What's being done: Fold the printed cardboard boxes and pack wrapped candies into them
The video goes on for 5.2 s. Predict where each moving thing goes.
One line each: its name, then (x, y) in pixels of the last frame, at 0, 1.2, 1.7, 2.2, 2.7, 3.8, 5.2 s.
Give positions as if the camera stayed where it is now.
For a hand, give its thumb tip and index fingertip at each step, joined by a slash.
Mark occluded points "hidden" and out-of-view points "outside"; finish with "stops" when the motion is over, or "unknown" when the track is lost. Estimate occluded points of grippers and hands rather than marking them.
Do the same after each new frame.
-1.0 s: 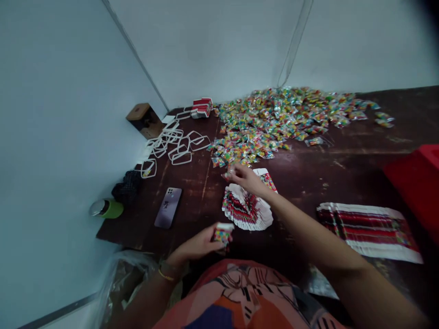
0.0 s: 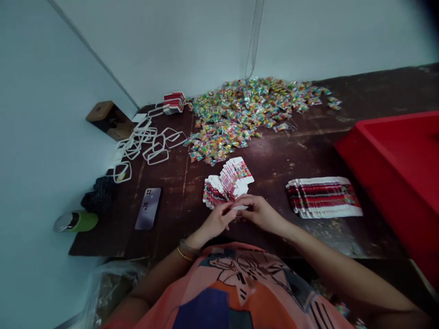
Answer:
printed cardboard candy box: (242, 171) (242, 171) (238, 168) (229, 199) (240, 225) (249, 229) (247, 246)
left hand: (238, 210)/(243, 209) (242, 202)/(249, 200) (232, 206)/(238, 203) (231, 199)/(233, 194) (246, 230)/(249, 228) (264, 248)/(255, 245) (244, 241)/(257, 230)
right hand: (236, 213)/(232, 209) (280, 229)/(282, 234) (239, 173)/(244, 166) (236, 193)/(235, 192) (246, 216)/(247, 212) (254, 235)/(258, 238) (249, 235)/(242, 234)

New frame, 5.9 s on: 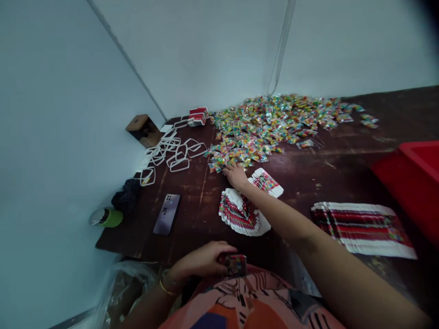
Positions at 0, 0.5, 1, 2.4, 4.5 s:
printed cardboard candy box: (235, 264) (238, 220) (242, 227) outside hidden
printed cardboard candy box: (268, 183) (268, 183) (268, 183) (268, 183) (267, 250)
wrapped candy: (227, 167) (240, 205) hidden hidden hidden
left hand: (232, 275)/(241, 258) (242, 231)/(242, 215) (238, 215)/(248, 217) (258, 219)/(265, 216) (266, 257)/(268, 247)
right hand: (225, 174)/(222, 173) (242, 203)/(241, 204) (253, 217)/(250, 214) (376, 319)/(370, 306) (270, 264)/(269, 259)

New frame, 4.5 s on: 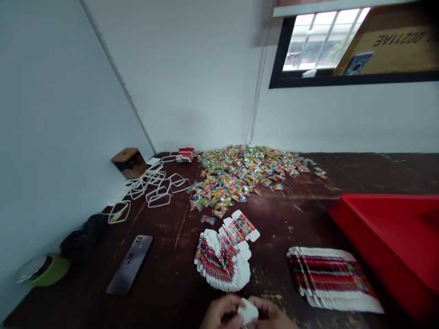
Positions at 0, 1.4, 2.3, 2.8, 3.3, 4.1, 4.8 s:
printed cardboard candy box: (247, 313) (204, 291) (236, 289) (250, 305) (249, 301) hidden hidden
printed cardboard candy box: (245, 226) (245, 226) (245, 226) (245, 226) (245, 226) (246, 223) (240, 301)
wrapped candy: (208, 219) (204, 269) hidden hidden hidden hidden hidden
left hand: (244, 322)/(247, 307) (207, 293)/(211, 274) (237, 283)/(247, 275) (254, 297)/(261, 291) (254, 292)/(261, 290) (247, 296)/(255, 293) (250, 314)/(252, 312)
right hand: outside/(247, 326) (212, 262)/(212, 260) (244, 282)/(235, 275) (263, 297)/(256, 283) (265, 306)/(259, 287) (248, 230)/(251, 225) (246, 289)/(247, 281)

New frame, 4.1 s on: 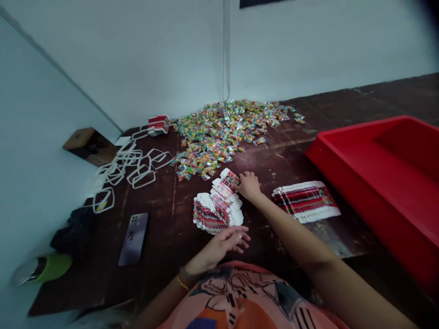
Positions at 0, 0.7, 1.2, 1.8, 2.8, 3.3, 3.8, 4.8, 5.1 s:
printed cardboard candy box: (233, 180) (234, 239) (239, 251) (237, 261) (229, 260) (222, 260) (184, 250) (223, 245) (221, 243)
wrapped candy: hidden hidden hidden hidden hidden hidden (197, 180) (219, 224) (217, 225)
left hand: (239, 235)/(246, 231) (243, 246)/(245, 244) (251, 250)/(247, 248) (238, 253)/(246, 259) (222, 254)/(233, 250) (216, 253)/(223, 242) (188, 256)/(191, 245) (227, 245)/(227, 233) (225, 244)/(226, 231)
right hand: (235, 185)/(237, 180) (238, 230)/(238, 224) (246, 243)/(244, 247) (240, 255)/(238, 250) (224, 249)/(221, 251) (219, 230)/(210, 231) (197, 186)/(195, 186) (220, 215)/(220, 220) (219, 225)/(218, 225)

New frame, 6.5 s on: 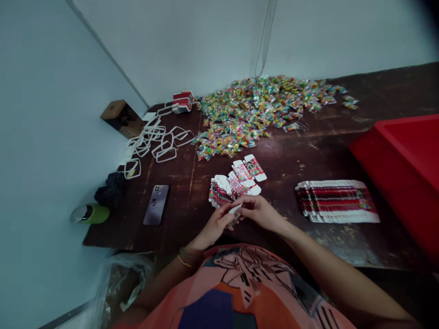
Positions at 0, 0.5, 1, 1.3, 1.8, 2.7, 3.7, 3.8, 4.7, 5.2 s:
printed cardboard candy box: (242, 173) (242, 173) (242, 173) (241, 170) (239, 173) (234, 229) (233, 232) (234, 232) (238, 238) (232, 242)
left hand: (233, 215)/(239, 208) (241, 210)/(246, 204) (247, 199)/(253, 196) (243, 197)/(246, 195) (231, 196)/(234, 193) unknown
right hand: (236, 212)/(231, 209) (244, 203)/(236, 199) (318, 243)/(321, 246) (241, 173)/(248, 170) (237, 176)/(245, 168) (238, 216)/(234, 212) (237, 225)/(236, 226) (238, 221)/(238, 224) (248, 226)/(245, 235) (234, 233)/(231, 238)

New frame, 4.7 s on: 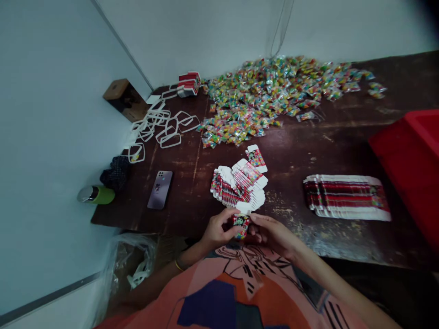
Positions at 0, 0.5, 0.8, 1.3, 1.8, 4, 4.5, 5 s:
printed cardboard candy box: (241, 226) (235, 230) (231, 225) (216, 224) (198, 206) hidden hidden hidden
purple smartphone: (160, 189) (160, 189) (160, 189) (160, 189) (160, 189) (158, 183) (186, 179) (174, 177)
left hand: (240, 228)/(239, 213) (235, 225)/(242, 213) (231, 225)/(240, 215) (223, 220)/(228, 208) (204, 210)/(205, 199) (160, 189)/(159, 186) (167, 181)/(194, 177) (180, 184)/(168, 177)
right hand: (252, 215)/(249, 223) (238, 221)/(234, 225) (232, 216)/(227, 217) (227, 216)/(214, 214) (238, 148)/(232, 146) unknown

